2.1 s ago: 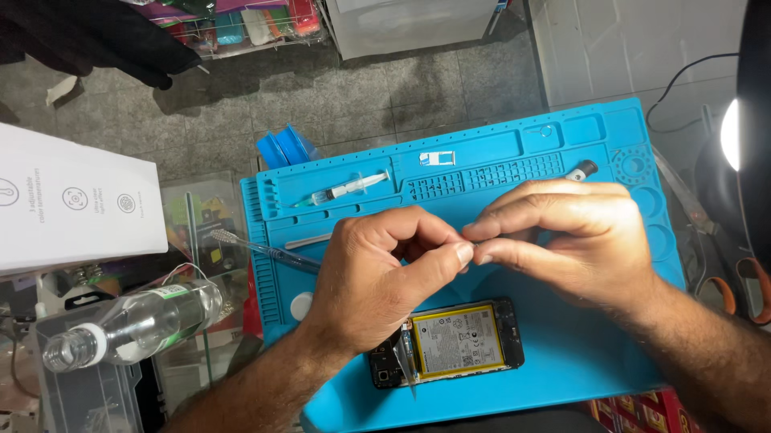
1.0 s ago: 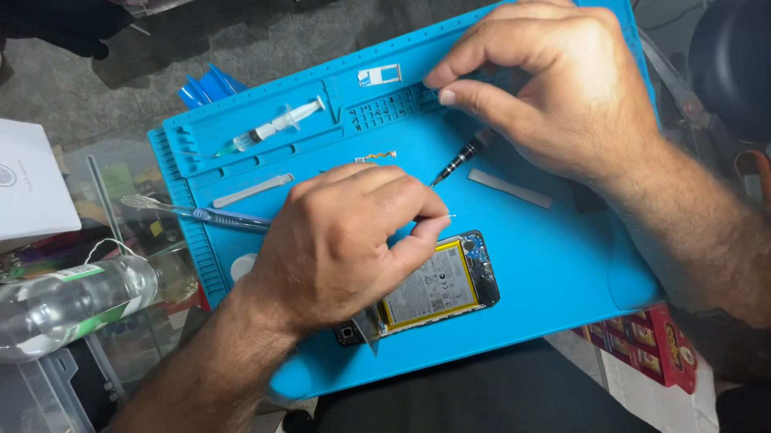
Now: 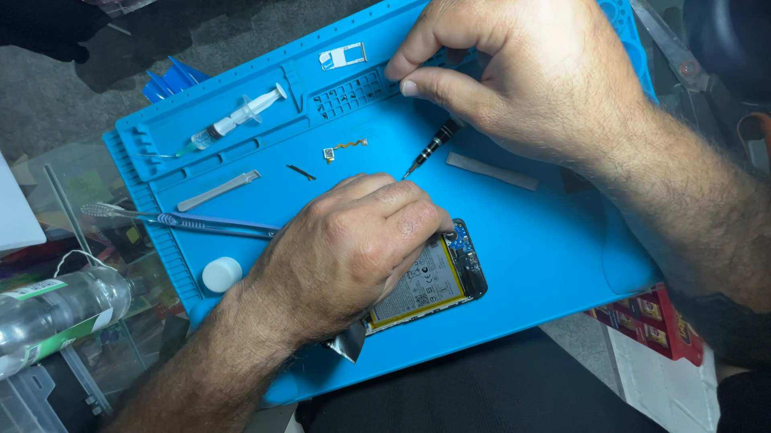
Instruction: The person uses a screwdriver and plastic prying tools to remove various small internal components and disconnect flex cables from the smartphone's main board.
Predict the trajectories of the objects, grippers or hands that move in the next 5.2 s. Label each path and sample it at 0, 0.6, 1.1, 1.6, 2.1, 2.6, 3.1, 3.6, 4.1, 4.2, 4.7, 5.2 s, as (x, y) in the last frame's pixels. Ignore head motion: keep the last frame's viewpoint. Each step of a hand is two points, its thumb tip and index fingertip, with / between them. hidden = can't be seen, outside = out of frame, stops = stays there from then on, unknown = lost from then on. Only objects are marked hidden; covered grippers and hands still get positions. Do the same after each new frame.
left hand: (439, 232)/(444, 229) (413, 226)/(423, 245) (415, 230)/(427, 246) (425, 228)/(444, 224) (414, 227)/(427, 231) (427, 235)/(428, 231) (436, 243)/(434, 239) (433, 236)/(422, 239) (403, 223)/(404, 254) (404, 225)/(409, 252) (409, 227)/(418, 251) (413, 234)/(419, 252)
right hand: (399, 79)/(398, 68) (399, 94)/(396, 79) (498, 221)/(483, 215) (489, 253)/(476, 240) (461, 249)/(467, 235) (453, 244)/(457, 241) (454, 243)/(461, 244) (453, 248)/(459, 245) (473, 254)/(464, 253) (472, 254)/(463, 250) (470, 256)/(462, 249) (472, 265)/(455, 259)

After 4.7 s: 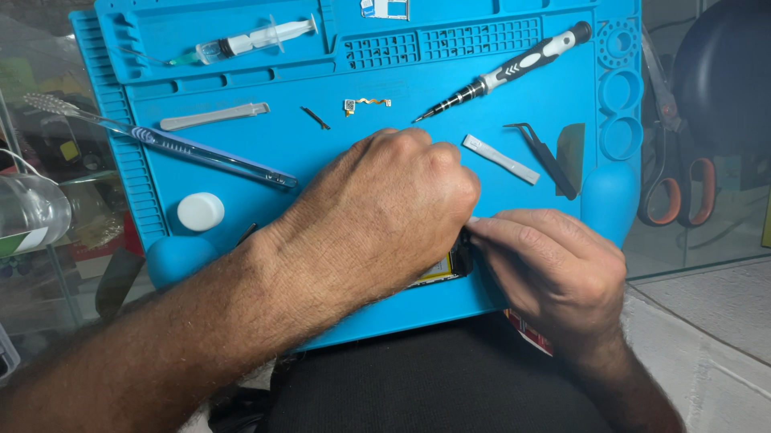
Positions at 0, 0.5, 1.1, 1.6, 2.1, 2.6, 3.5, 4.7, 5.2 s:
left hand: (421, 196)/(425, 220) (423, 204)/(426, 222) (422, 207)/(430, 226) (425, 194)/(418, 204) (414, 193)/(419, 203) (435, 185)/(435, 190) (439, 186)/(432, 192) (423, 186)/(421, 202) (428, 185)/(440, 204)
right hand: (478, 233)/(474, 225) (481, 241)/(466, 232) (484, 231)/(462, 229) (474, 228)/(457, 224) (479, 230)/(470, 230) (480, 231)/(458, 227) (485, 224)/(460, 225) (480, 223)/(471, 222) (482, 228)/(468, 228)

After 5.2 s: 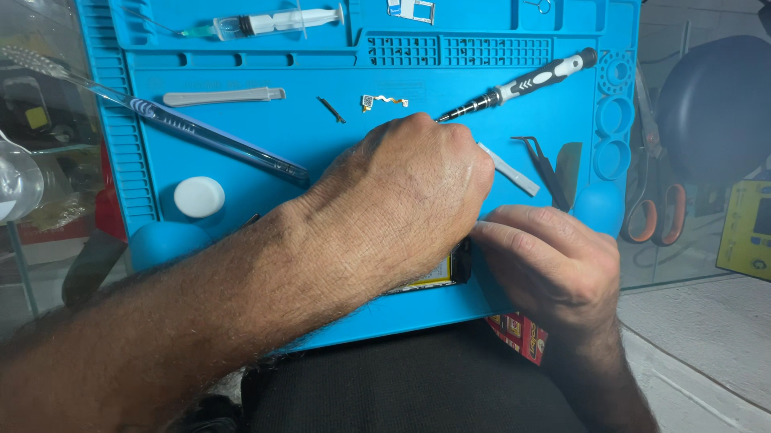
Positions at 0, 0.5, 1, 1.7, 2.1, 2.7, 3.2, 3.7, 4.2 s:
left hand: (432, 188)/(443, 207) (436, 191)/(443, 204) (427, 188)/(439, 213) (441, 191)/(457, 204) (439, 195)/(455, 208) (438, 193)/(449, 208) (426, 191)/(438, 213) (425, 188)/(435, 213) (408, 189)/(405, 215)
right hand: (489, 233)/(475, 232) (490, 234)/(468, 229) (479, 218)/(482, 221) (470, 219)/(515, 242) (467, 216)/(516, 242) (468, 218)/(511, 238) (469, 216)/(491, 221) (481, 229)/(474, 231) (489, 224)/(482, 222)

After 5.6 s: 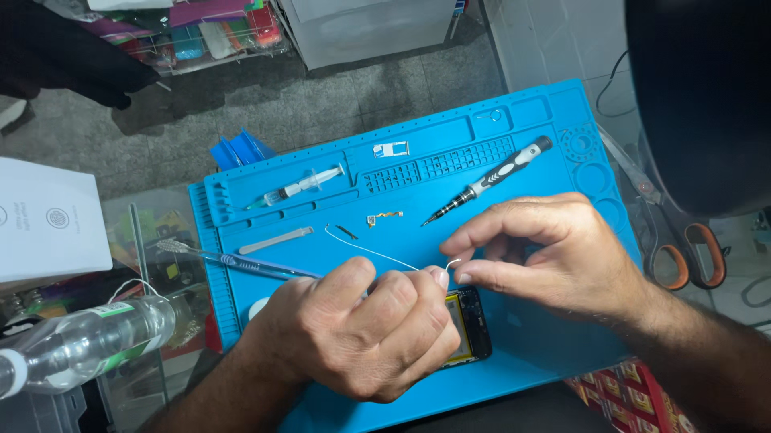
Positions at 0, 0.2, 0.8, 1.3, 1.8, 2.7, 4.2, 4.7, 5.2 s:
thin white antenna cable: (392, 259) (398, 257) (465, 263) (466, 260) (469, 267) (463, 271) hidden (434, 301) (398, 325)
left hand: (456, 290)/(420, 306) (455, 290)/(427, 299) (467, 267)/(459, 265) (450, 253)/(450, 272) (459, 267)/(457, 270) (457, 278)/(451, 278) (446, 267)/(441, 290) (461, 261)/(451, 287) (462, 266)/(457, 289)
right hand: (456, 278)/(452, 253) (454, 276)/(457, 263) (469, 266)/(472, 249) (464, 266)/(467, 253) (465, 278)/(478, 273) (464, 282)/(470, 276) (461, 285)/(466, 256) (467, 277)/(468, 247) (465, 284)/(467, 258)

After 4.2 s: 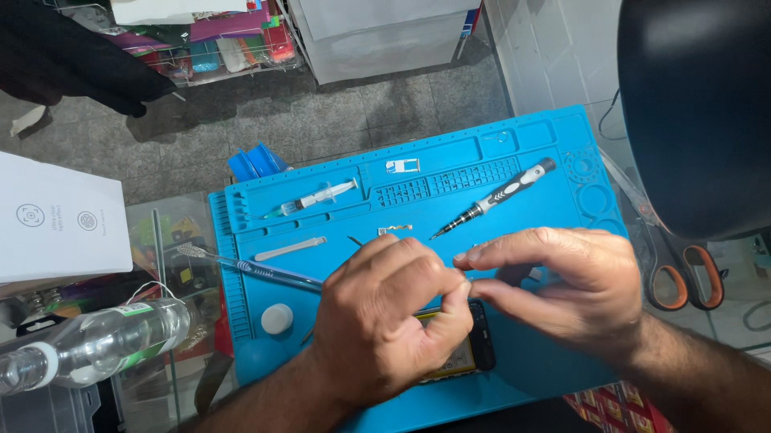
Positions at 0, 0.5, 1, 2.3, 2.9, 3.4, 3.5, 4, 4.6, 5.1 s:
thin white antenna cable: hidden (441, 306) (406, 327) (424, 226) (397, 235) (411, 231) (413, 232) (394, 248) (383, 249) (397, 218)
left hand: (454, 273)/(449, 294) (468, 269)/(458, 293) (469, 273)/(464, 295) (419, 223)/(412, 236) (390, 247)/(379, 244) (406, 235)/(392, 246) (385, 234)/(390, 255) (375, 212)/(353, 238) (339, 192)/(303, 223) (342, 201)/(313, 221)
right hand: (468, 291)/(473, 264) (473, 284)/(475, 256) (472, 291)/(474, 266) (491, 200)/(494, 192) (485, 204)/(489, 192) (482, 209)/(486, 199) (479, 212)/(483, 206) (419, 242)/(422, 229) (413, 224)/(419, 234) (436, 204)/(439, 205)

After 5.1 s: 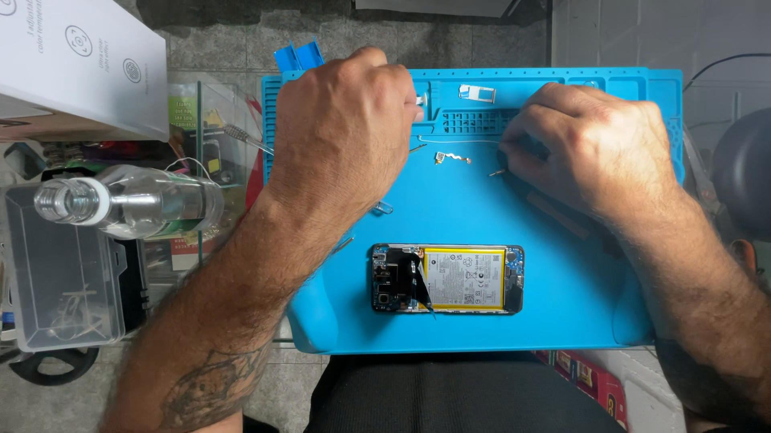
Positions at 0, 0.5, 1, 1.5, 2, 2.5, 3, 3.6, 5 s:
left hand: (421, 109)/(389, 122) (373, 142)/(389, 163) (475, 250)/(441, 249) (409, 300)/(396, 284) (403, 283)/(397, 264) (398, 249)/(393, 260) (386, 243)/(396, 260) (388, 274)/(400, 247) (391, 275)/(377, 246)
right hand: (514, 137)/(518, 139) (517, 128)/(525, 128) (512, 133)/(524, 131) (509, 145)/(521, 137) (501, 166)/(513, 155) (504, 188)/(503, 169) (503, 193)/(498, 179) (505, 199)/(500, 180) (507, 186)/(502, 178)

